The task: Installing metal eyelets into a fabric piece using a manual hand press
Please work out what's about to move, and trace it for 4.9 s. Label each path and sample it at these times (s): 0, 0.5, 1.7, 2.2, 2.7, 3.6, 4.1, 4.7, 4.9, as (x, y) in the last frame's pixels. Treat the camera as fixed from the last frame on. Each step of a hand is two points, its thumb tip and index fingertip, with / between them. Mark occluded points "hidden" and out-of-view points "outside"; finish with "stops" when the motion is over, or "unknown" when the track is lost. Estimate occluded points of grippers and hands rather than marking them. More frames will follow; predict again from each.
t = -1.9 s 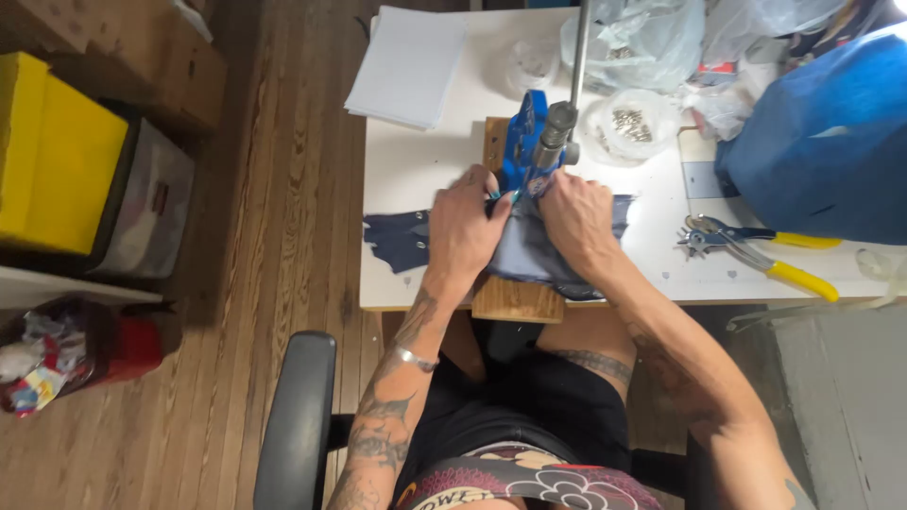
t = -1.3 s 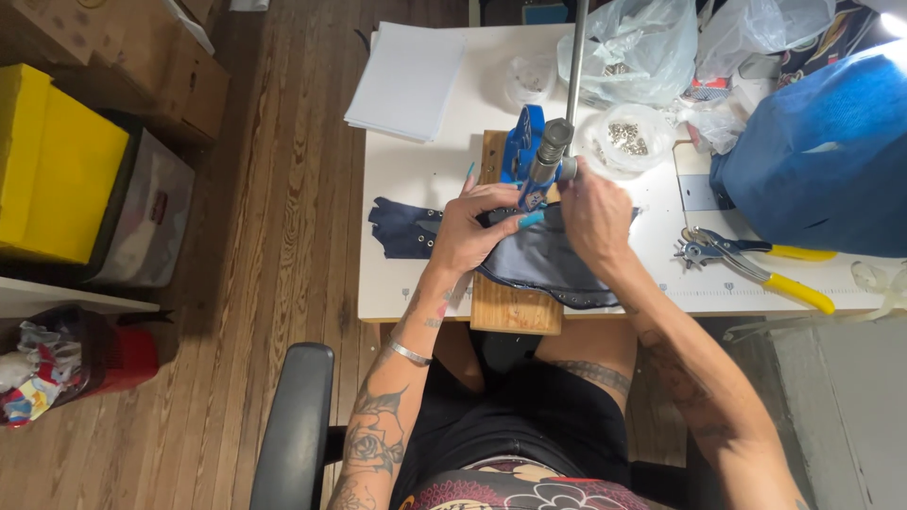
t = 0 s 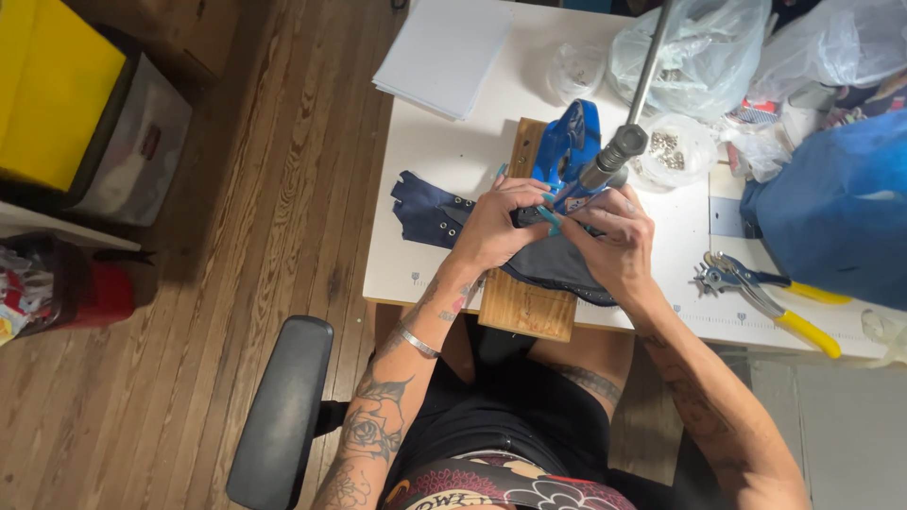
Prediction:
blue denim fabric piece with eyelets: (527, 255) (528, 257) (527, 241) (475, 226) (526, 240) (532, 250) (545, 262) (546, 245) (537, 245)
blue hand press with metal lever: (572, 159) (572, 159) (628, 205) (625, 178) (631, 165) (568, 162) (578, 168) stops
left hand: (556, 228)/(549, 213) (559, 232)/(550, 212) outside outside/(870, 315) (728, 439)/(693, 430) outside (560, 209)/(534, 200) (538, 197)/(534, 210) (532, 198)/(527, 206)
right hand: (557, 212)/(568, 220) (559, 213)/(568, 220) (564, 213)/(567, 210) (564, 216)/(568, 209) (574, 223)/(579, 223) (593, 215)/(593, 203) (599, 222)/(592, 249) (579, 208)/(591, 199) (586, 212)/(588, 212)

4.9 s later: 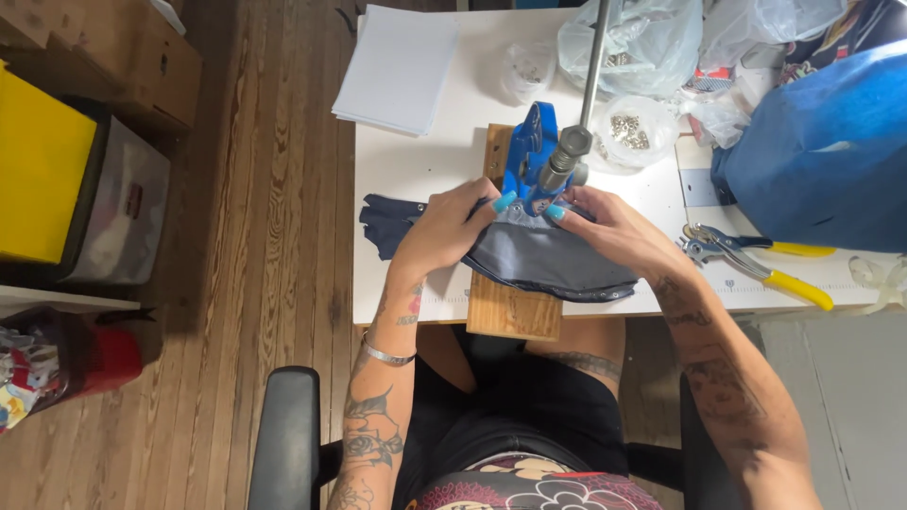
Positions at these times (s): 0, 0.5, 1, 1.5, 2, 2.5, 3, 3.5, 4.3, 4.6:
blue denim fabric piece with eyelets: (510, 249) (505, 269) (515, 286) (515, 292) (512, 288) (513, 294) (512, 293) (510, 296) (524, 296) (525, 298)
left hand: (497, 205)/(495, 213) (497, 232)/(497, 236) (511, 262)/(500, 258) (516, 265)/(498, 261) (505, 260)/(494, 263) (511, 264)/(500, 266) (519, 267)/(502, 264) (519, 268)/(502, 262) (525, 270)/(503, 267) (520, 269)/(504, 271)
right hand: (551, 211)/(555, 210) (573, 238)/(577, 229) (622, 183)/(621, 193) (615, 137)/(617, 148) (620, 137)/(629, 104) (639, 116)/(633, 106) (593, 196)/(607, 163) (533, 219)/(549, 188) (580, 139)/(591, 155) (577, 123)/(594, 123)

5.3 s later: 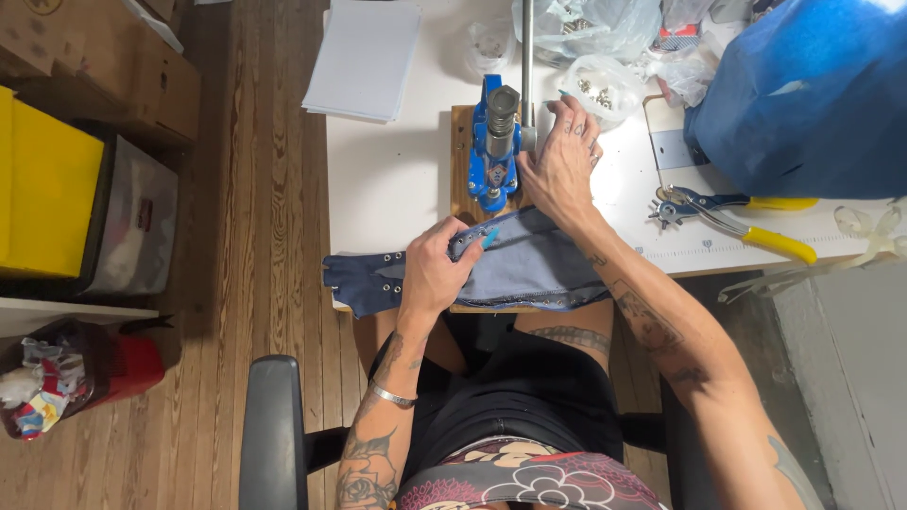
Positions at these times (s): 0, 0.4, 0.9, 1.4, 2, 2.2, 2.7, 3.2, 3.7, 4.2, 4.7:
blue denim fabric piece with eyelets: (490, 269) (491, 269) (490, 270) (488, 272) (485, 270) (483, 269) (483, 271) (484, 274) (480, 260) (471, 234) (479, 241)
left hand: (485, 239)/(465, 245) (486, 238)/(466, 244) (484, 239)/(466, 245) (486, 241)/(467, 243) (484, 241)/(466, 242) (485, 241)/(468, 241) (486, 243)/(467, 243) (486, 244)/(467, 244) (471, 213)/(478, 217) (455, 179)/(458, 201) (467, 191)/(465, 208)
right hand: (528, 158)/(551, 107) (528, 156)/(555, 106) (530, 154)/(557, 108) (531, 128)/(557, 120) (535, 147)/(552, 150) (534, 150)/(545, 149) (547, 143)/(554, 153) (539, 143)/(546, 147) (521, 190)/(525, 185) (537, 155)/(546, 155) (532, 162)/(539, 153)

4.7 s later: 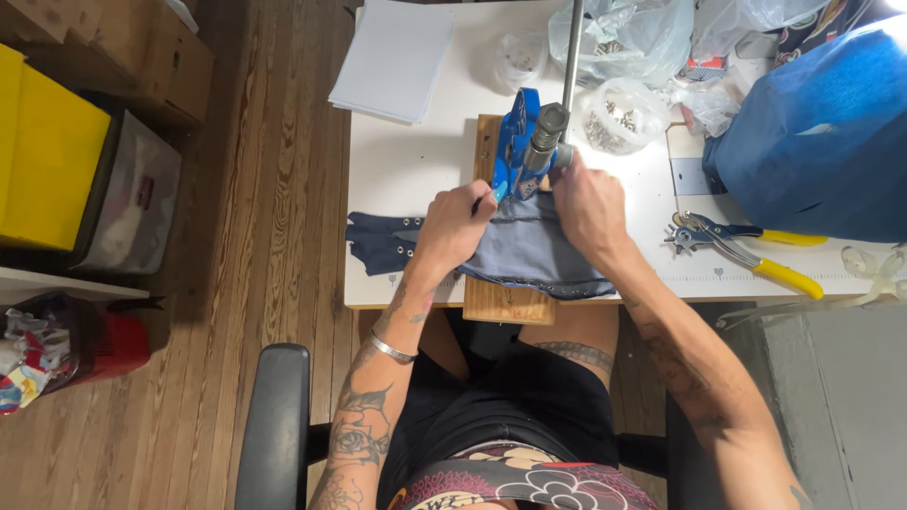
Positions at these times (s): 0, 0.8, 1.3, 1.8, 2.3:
left hand: (494, 196)/(490, 213) (523, 203)/(523, 192) (521, 211)/(519, 191) stops
right hand: (558, 173)/(565, 165) (557, 182)/(561, 172) (534, 188)/(542, 198) (524, 194)/(531, 199) (518, 197)/(530, 203)

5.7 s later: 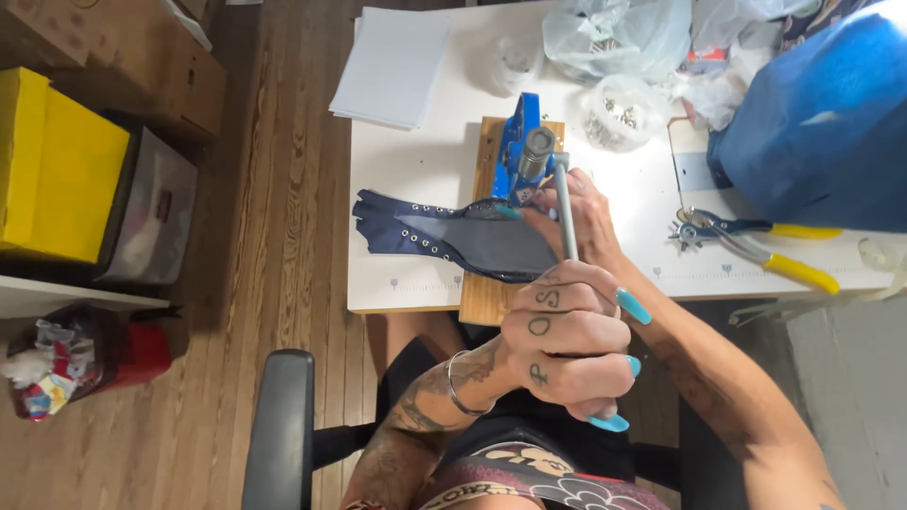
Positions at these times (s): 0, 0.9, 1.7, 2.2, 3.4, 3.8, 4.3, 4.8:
blue denim fabric piece with eyelets: (479, 238) (495, 237) (490, 245) (490, 272) (514, 288) (500, 279) (462, 267) (458, 296)
blue hand press with metal lever: (523, 153) (522, 145) (522, 152) (522, 152) (522, 152) (486, 163) (471, 161) (471, 161)
left hand: (600, 406)/(626, 366) outside (479, 201)/(481, 207) (489, 243)/(485, 243) (511, 256)/(500, 257) (492, 245)/(481, 243) (469, 235)/(459, 230) (460, 260)/(448, 258)
right hand: (521, 211)/(536, 212) (561, 198)/(557, 176) (556, 187)/(562, 185) (565, 230)/(561, 222) (564, 200)/(570, 198) (535, 198)/(539, 195) (526, 202)/(531, 212) (539, 125)/(547, 112)

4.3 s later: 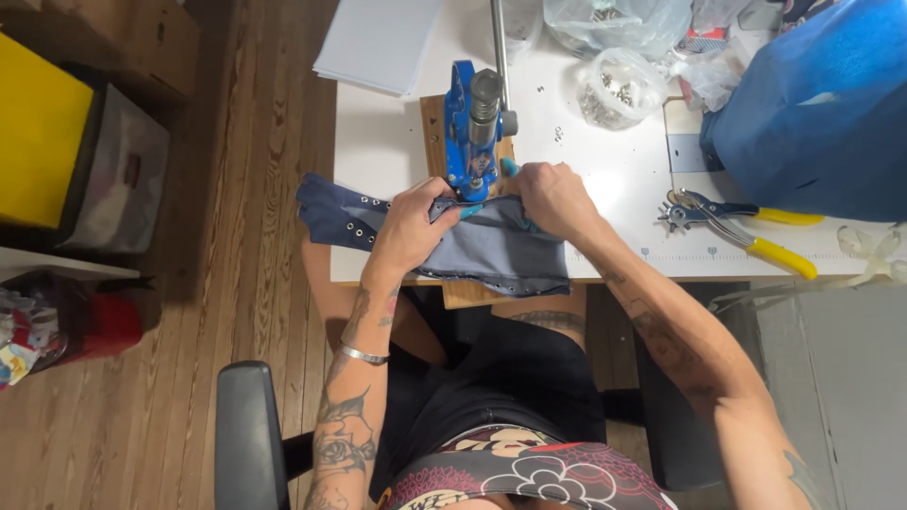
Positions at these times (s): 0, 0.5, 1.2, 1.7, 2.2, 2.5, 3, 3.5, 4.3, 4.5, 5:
blue denim fabric piece with eyelets: (453, 244) (450, 272) (441, 272) (447, 271) stops
left hand: (464, 210)/(453, 205) (454, 236)/(441, 233) (457, 235)/(446, 226) (459, 235)/(450, 226) (451, 212)/(446, 225) stops
right hand: (521, 181)/(525, 191) (538, 101)/(546, 88) (467, 172)/(480, 172) (484, 182)/(487, 174) (539, 201)/(532, 182) (622, 149)/(632, 156) (655, 128)/(660, 144) (585, 166)/(594, 167) (468, 184)/(474, 176) (471, 191)/(475, 166) (505, 220)/(505, 216)

